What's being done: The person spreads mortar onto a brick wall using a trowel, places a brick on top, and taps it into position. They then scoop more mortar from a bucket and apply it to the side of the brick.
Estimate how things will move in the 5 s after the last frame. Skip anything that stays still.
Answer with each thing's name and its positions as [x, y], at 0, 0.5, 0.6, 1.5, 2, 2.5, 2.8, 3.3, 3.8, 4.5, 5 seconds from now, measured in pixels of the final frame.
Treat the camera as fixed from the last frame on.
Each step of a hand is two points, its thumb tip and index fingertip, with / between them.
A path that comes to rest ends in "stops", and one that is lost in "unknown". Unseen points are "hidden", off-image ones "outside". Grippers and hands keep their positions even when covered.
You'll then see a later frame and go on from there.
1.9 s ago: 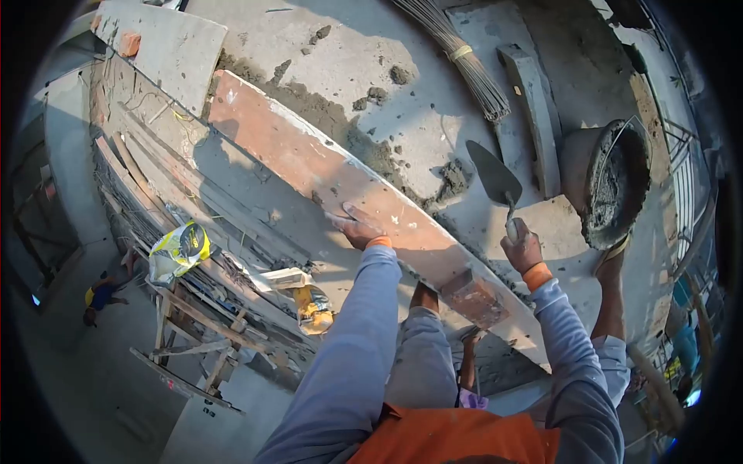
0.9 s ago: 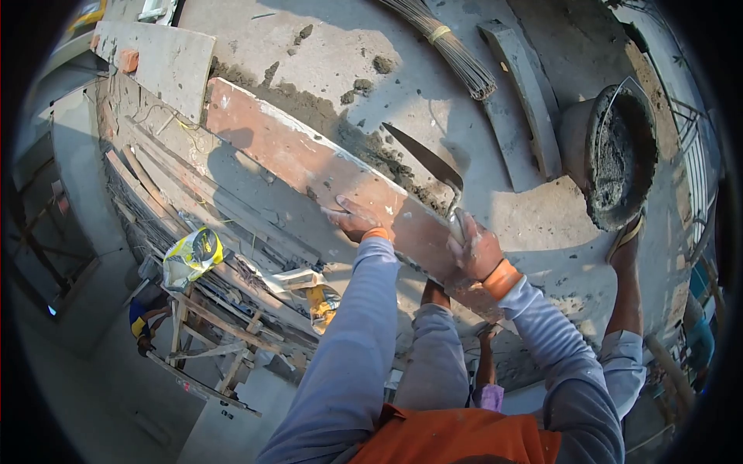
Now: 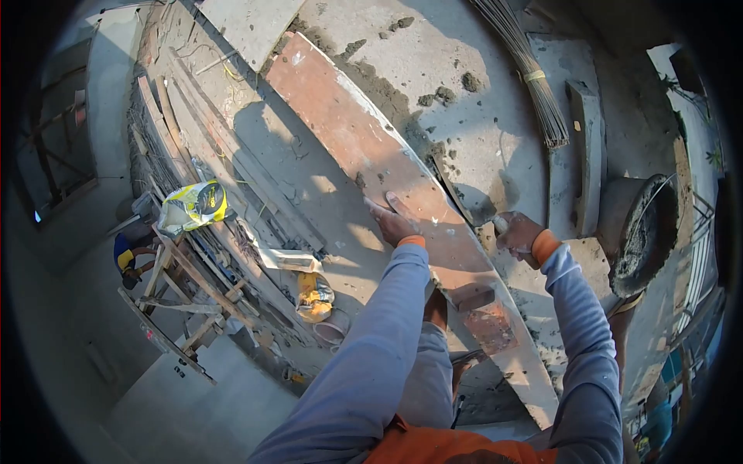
steel masonry trowel: [457, 204] [466, 199] [452, 195] [663, 224] [648, 244] [655, 254] [666, 227] [640, 258] [633, 265] [504, 133] [356, 34]
left hand: [389, 193]/[365, 199] [391, 193]/[365, 200] [389, 194]/[366, 200] [389, 193]/[366, 199] [393, 194]/[369, 199] [391, 195]/[367, 199] [396, 193]/[372, 198] [391, 195]/[367, 200] [390, 194]/[367, 195] [331, 134]/[327, 148] [330, 135]/[330, 147]
right hand: [500, 244]/[493, 226] [510, 244]/[502, 224] [502, 237]/[496, 220] [666, 268]/[667, 260] [641, 283]/[646, 280] [646, 300]/[655, 295] [663, 271]/[665, 262] [639, 284]/[644, 277] [629, 312]/[632, 309] [522, 208]/[517, 205] [368, 78]/[383, 71]

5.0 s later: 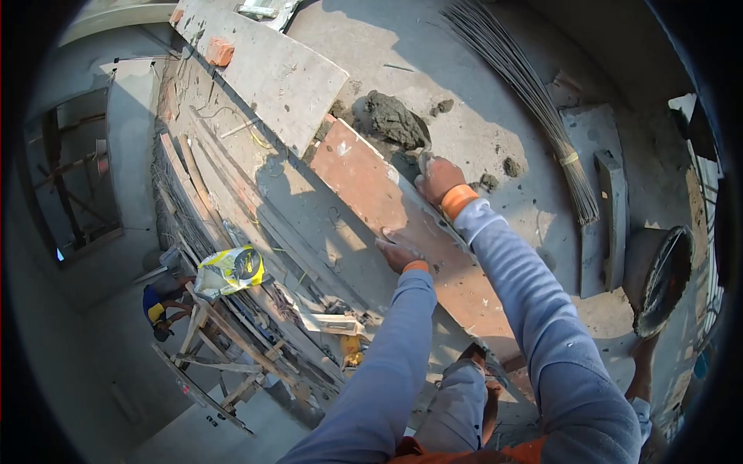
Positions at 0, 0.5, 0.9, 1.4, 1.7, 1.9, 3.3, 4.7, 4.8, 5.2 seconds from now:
steel masonry trowel: [404, 128] [392, 140] [423, 96] [387, 113] [379, 129] [382, 134] [508, 229] [516, 283] [518, 281] [490, 245]
right hand: [421, 176]/[432, 166] [413, 185]/[419, 175] [429, 171]/[428, 157] [402, 157]/[411, 145] [411, 168]/[404, 154] [411, 177]/[408, 170] [531, 292]/[521, 278] [532, 338]/[534, 318] [543, 337]/[539, 320] [501, 302]/[511, 278]

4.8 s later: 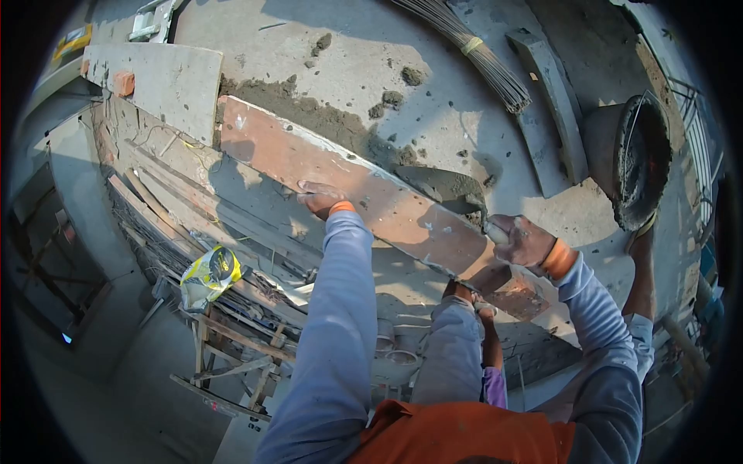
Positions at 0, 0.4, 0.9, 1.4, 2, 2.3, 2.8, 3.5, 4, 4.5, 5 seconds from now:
steel masonry trowel: [455, 194] [402, 162] [401, 178] [405, 140] [335, 116] [290, 112] [433, 198] [645, 283] [640, 150] [632, 176] [635, 189]
left hand: [301, 181]/[306, 192] [301, 181]/[306, 191] [301, 181]/[305, 194] [301, 179]/[305, 190] [298, 183]/[304, 193] [298, 182]/[305, 192] [301, 181]/[306, 193] [403, 234]/[383, 243] [418, 243]/[402, 251] [416, 241]/[400, 248] [427, 257]/[409, 260]
right hand: [505, 251]/[493, 232] [435, 222]/[441, 192] [436, 240]/[436, 216] [441, 201]/[440, 174] [372, 183]/[369, 147] [322, 159]/[327, 139] [483, 272]/[480, 235] [663, 329]/[667, 315] [653, 192]/[654, 186] [640, 202]/[642, 193] [649, 233]/[646, 227]

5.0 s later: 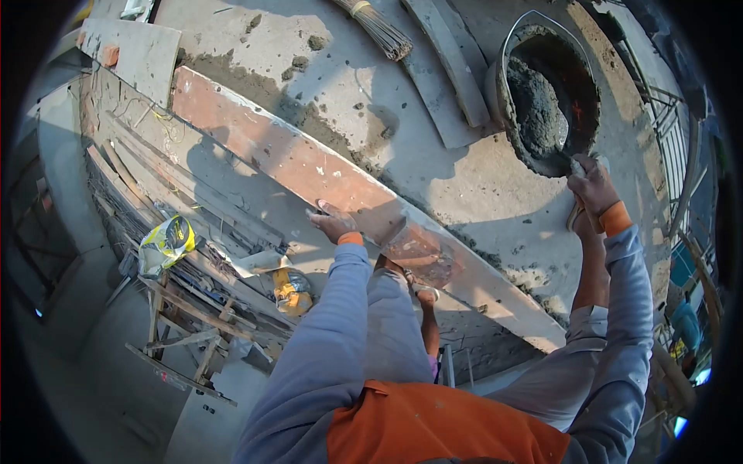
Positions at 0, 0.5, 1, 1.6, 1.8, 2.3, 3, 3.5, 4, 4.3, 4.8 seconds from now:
steel masonry trowel: [548, 128] [530, 131] [390, 171] [392, 158] [414, 117] [360, 138] [358, 145] [308, 125] [308, 125] [299, 82] [290, 113]
left hand: [320, 203]/[308, 208] [326, 206]/[329, 207] stops
right hand: [573, 178]/[571, 173] [536, 218]/[537, 201] [409, 222]/[418, 211] [429, 208]/[423, 190] [411, 191]/[425, 165] [389, 185]/[395, 164] [414, 172]/[409, 168] [332, 177]/[342, 166] [352, 164]/[344, 158] [311, 143]/[323, 130] [318, 159]/[322, 145]

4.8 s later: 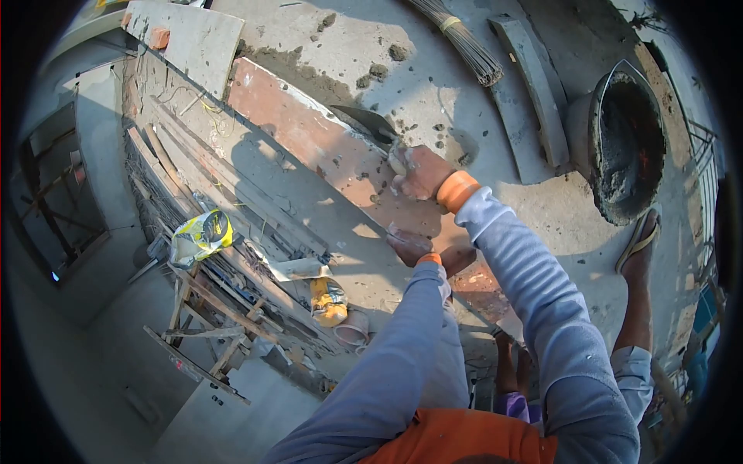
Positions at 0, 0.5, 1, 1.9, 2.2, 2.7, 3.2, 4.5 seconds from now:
steel masonry trowel: [373, 125] [501, 139] [429, 192] [510, 303] [575, 298] [645, 318] [689, 325] [625, 429]
left hand: [395, 229]/[399, 227] [396, 229]/[392, 228] [395, 236]/[401, 225] [537, 271]/[531, 270] [552, 329]/[545, 324] [522, 303]/[516, 297] [477, 231]/[473, 224] [416, 240]/[416, 206]
right hand: [401, 181]/[404, 165] [505, 227]/[507, 200] [459, 261]/[459, 236] [520, 374]/[518, 363] [540, 373]/[547, 349] [585, 381]/[592, 359] [628, 379]/[633, 357] [547, 454]/[576, 427]

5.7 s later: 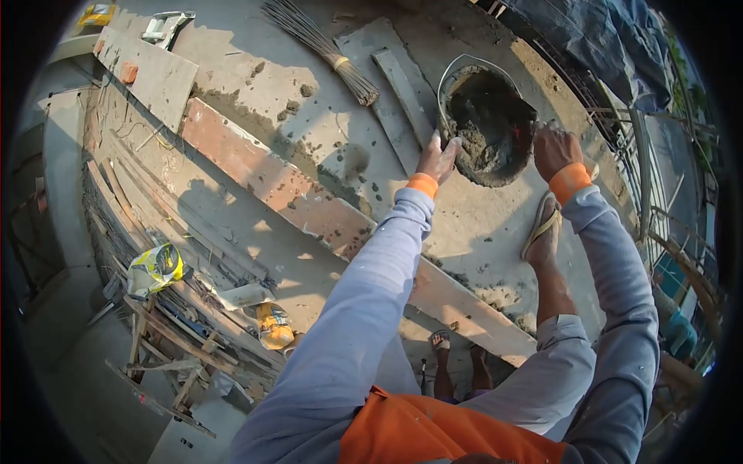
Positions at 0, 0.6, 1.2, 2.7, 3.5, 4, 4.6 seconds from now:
steel masonry trowel: [520, 121] [500, 182] [488, 188] [522, 167] [506, 165] [436, 183] [377, 207]
black mortar bucket: [486, 125] [496, 148] [504, 160] [502, 153] [496, 137] [492, 130] [492, 130]
left hand: [461, 138]/[452, 129] [471, 176]/[465, 158] [473, 179]/[465, 157] [470, 173]/[464, 151] [469, 149]/[460, 134] [299, 215]/[284, 221] [298, 213]/[288, 221]
right hand: [542, 138]/[544, 137] [517, 213]/[516, 206] [505, 214]/[495, 215] [544, 214]/[548, 207] [522, 203]/[523, 204] [457, 233]/[457, 228] [395, 248]/[402, 240]

